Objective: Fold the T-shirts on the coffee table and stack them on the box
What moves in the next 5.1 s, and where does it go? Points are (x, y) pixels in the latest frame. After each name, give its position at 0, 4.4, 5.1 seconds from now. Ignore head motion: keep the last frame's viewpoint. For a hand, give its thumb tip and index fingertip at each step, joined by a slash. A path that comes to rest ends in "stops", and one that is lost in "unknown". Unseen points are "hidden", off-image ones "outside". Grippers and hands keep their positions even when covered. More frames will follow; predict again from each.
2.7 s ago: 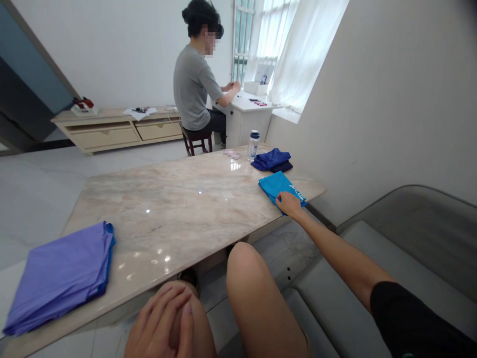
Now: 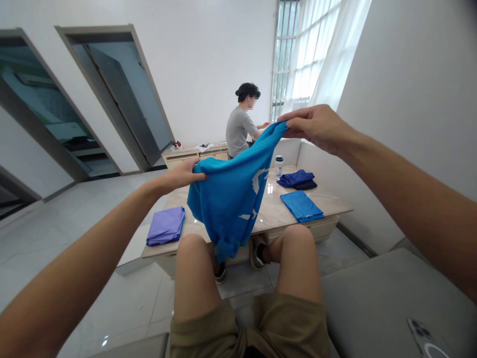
turquoise T-shirt with white print: (233, 194) (220, 174) (226, 198)
left hand: (213, 178)/(214, 168) (190, 179)/(190, 187) (202, 227)/(200, 220)
right hand: (279, 124)/(279, 122) (257, 168)/(256, 173) (261, 209)/(262, 208)

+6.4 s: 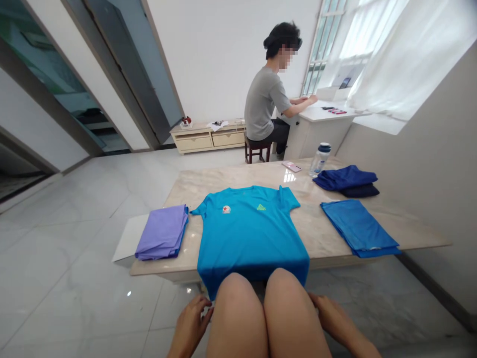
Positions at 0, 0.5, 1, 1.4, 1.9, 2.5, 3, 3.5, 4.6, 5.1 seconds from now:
turquoise T-shirt with white print: (250, 234) (248, 232) (253, 237) (257, 237) (255, 239) (253, 234) (257, 235) (263, 239) stops
left hand: (208, 307)/(212, 308) (225, 229)/(224, 218) (227, 239)/(225, 225) (222, 254)/(224, 247) (212, 226)/(210, 222) (212, 203)/(212, 204) (213, 244)/(217, 242) (207, 232)/(203, 237) (201, 230)/(199, 239) (198, 228)/(194, 227)
right hand: (311, 303)/(305, 304) (268, 231)/(266, 219) (277, 241)/(276, 226) (289, 249)/(293, 251) (281, 230)/(277, 221) (269, 208)/(271, 199) (277, 216)/(278, 206) (287, 232)/(287, 220) stops

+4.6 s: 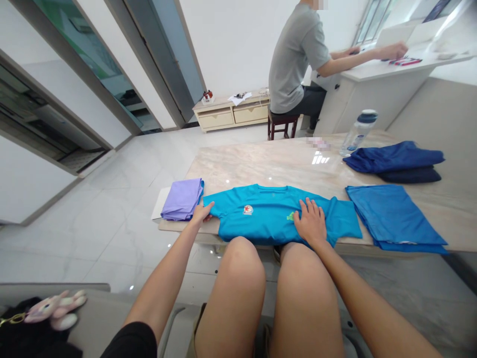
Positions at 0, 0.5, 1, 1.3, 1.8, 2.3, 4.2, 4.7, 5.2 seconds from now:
turquoise T-shirt with white print: (272, 215) (272, 214) (273, 216) (276, 214) (268, 210) (265, 209) hidden (267, 211) (261, 211)
left hand: (214, 202)/(211, 209) (210, 200)/(208, 199) (244, 203)/(246, 198) (253, 210)/(253, 198) (247, 187)/(246, 178) (246, 178)/(245, 170) (247, 197)/(247, 186) stops
right hand: (298, 212)/(301, 201) (298, 212)/(302, 201) (298, 212)/(301, 201) (295, 209)/(298, 197) (282, 183)/(285, 174) (279, 175)/(282, 166) unknown

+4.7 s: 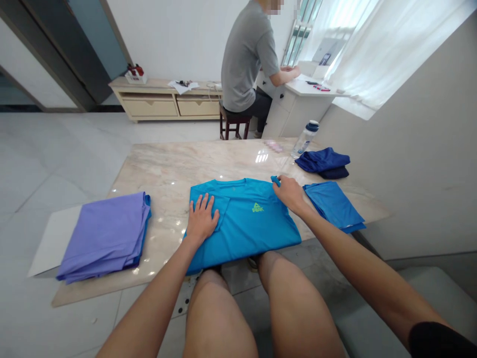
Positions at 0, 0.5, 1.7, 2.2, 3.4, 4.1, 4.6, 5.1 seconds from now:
turquoise T-shirt with white print: (241, 221) (235, 222) (237, 217) (232, 196) (232, 212) (238, 217) (231, 213) (242, 219)
left hand: (217, 210)/(214, 196) (217, 211)/(215, 197) (202, 181)/(195, 178) (187, 157)/(182, 157) (185, 237)/(192, 237) (264, 222)/(265, 225) (284, 227)/(282, 220) (296, 234)/(291, 230)
right hand: (274, 184)/(276, 182) (249, 208)/(246, 196) (259, 174)/(262, 170) (264, 152)/(264, 151) (280, 226)/(275, 229) (288, 184)/(285, 187) (303, 204)/(299, 207) (279, 198)/(283, 205)

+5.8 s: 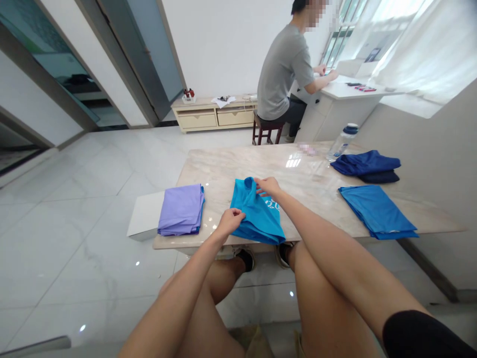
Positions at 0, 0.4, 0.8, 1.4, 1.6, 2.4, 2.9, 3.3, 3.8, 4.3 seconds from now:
turquoise T-shirt with white print: (255, 213) (254, 211) (254, 211) (249, 207) stops
left hand: (246, 215)/(243, 217) (242, 219)/(233, 216) (241, 221)/(238, 214) (229, 222)/(224, 216) (226, 224)/(225, 220) (227, 230)/(228, 234) (228, 228)/(225, 225) (231, 228)/(228, 232) (239, 228)/(244, 223) (235, 232)/(234, 228)
right hand: (255, 180)/(256, 187) (254, 181)/(252, 178) (250, 184)/(251, 184) (257, 209)/(263, 211) (262, 237)/(268, 231) (266, 204)/(270, 205) (267, 197)/(264, 192) (241, 198)/(245, 187) (240, 202)/(232, 195) (276, 193)/(274, 183)

